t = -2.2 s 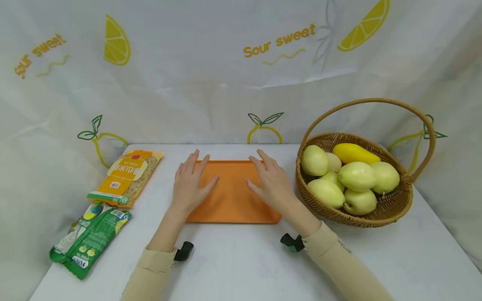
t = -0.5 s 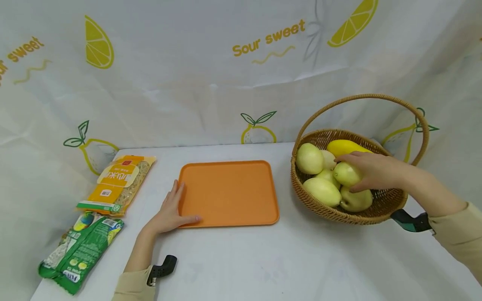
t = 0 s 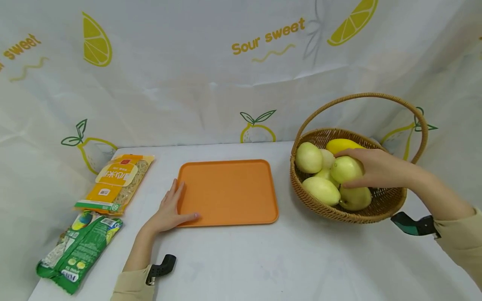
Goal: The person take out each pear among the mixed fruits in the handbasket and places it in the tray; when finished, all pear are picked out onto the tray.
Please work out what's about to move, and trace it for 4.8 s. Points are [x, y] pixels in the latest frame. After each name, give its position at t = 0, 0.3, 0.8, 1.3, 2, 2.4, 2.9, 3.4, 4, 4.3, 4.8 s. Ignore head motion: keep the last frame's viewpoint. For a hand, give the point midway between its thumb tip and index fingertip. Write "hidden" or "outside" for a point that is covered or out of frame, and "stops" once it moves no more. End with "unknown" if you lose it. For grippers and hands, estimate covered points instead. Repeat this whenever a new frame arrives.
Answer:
pale green pear: [348, 171] [338, 169] [314, 165] [277, 177] [246, 181] [232, 177] [218, 174] [204, 171] [192, 168] stops
right hand: [344, 174] [337, 166] [315, 160] [279, 172] [249, 178] [236, 174] [222, 171] [210, 168] [198, 164] stops

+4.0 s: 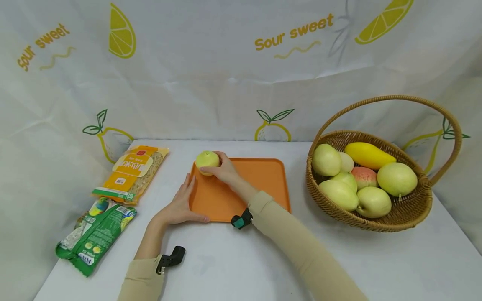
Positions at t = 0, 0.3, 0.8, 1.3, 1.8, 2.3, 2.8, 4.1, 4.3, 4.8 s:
right hand: [212, 160] [211, 160] [211, 162] [213, 164] [214, 165] [224, 166] [240, 177] [325, 187] [336, 187] [344, 190]

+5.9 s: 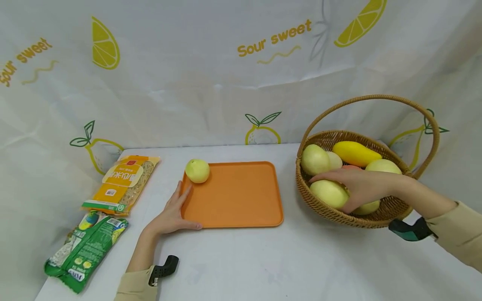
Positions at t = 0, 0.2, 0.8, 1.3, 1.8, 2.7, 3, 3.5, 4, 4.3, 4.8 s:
pale green pear: [329, 195] [332, 193] [333, 185] [330, 179] [327, 171] [290, 164] [275, 165] [257, 169] [248, 169] [244, 170] [236, 171]
right hand: [331, 199] [333, 196] [336, 180] [339, 172] [337, 166] [299, 157] [282, 159] [264, 163] [253, 163] [249, 165] [243, 165]

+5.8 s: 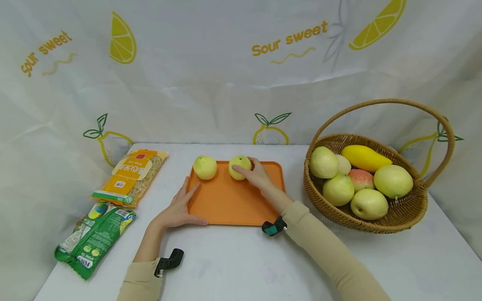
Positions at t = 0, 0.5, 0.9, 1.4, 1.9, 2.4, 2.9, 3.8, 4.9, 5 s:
right hand: [246, 162] [246, 166] [248, 167] [255, 172] [262, 178] [270, 186] [284, 191] [327, 160] stops

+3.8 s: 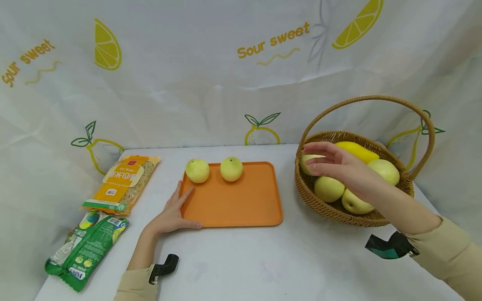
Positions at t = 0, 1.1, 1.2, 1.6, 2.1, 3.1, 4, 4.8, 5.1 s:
pale green pear: [312, 161] [312, 161] [314, 160] [313, 160] [313, 160] [319, 155] [327, 157] [311, 164] [298, 168]
right hand: [315, 158] [319, 154] [318, 157] [316, 159] [316, 159] [322, 156] [331, 156] [314, 162] [300, 165]

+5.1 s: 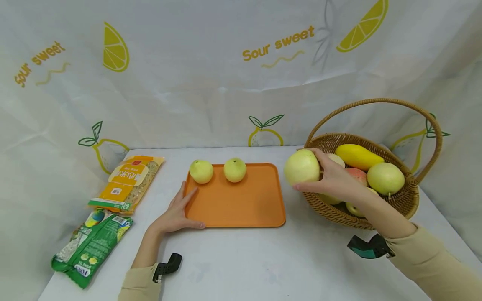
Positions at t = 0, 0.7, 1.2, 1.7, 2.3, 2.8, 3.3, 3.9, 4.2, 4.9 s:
pale green pear: [302, 170] [278, 179] [270, 179] [266, 176] [265, 171] stops
right hand: [304, 167] [278, 178] [272, 179] [270, 176] [269, 171] [267, 170] [268, 169] [271, 170] [271, 174] [278, 180]

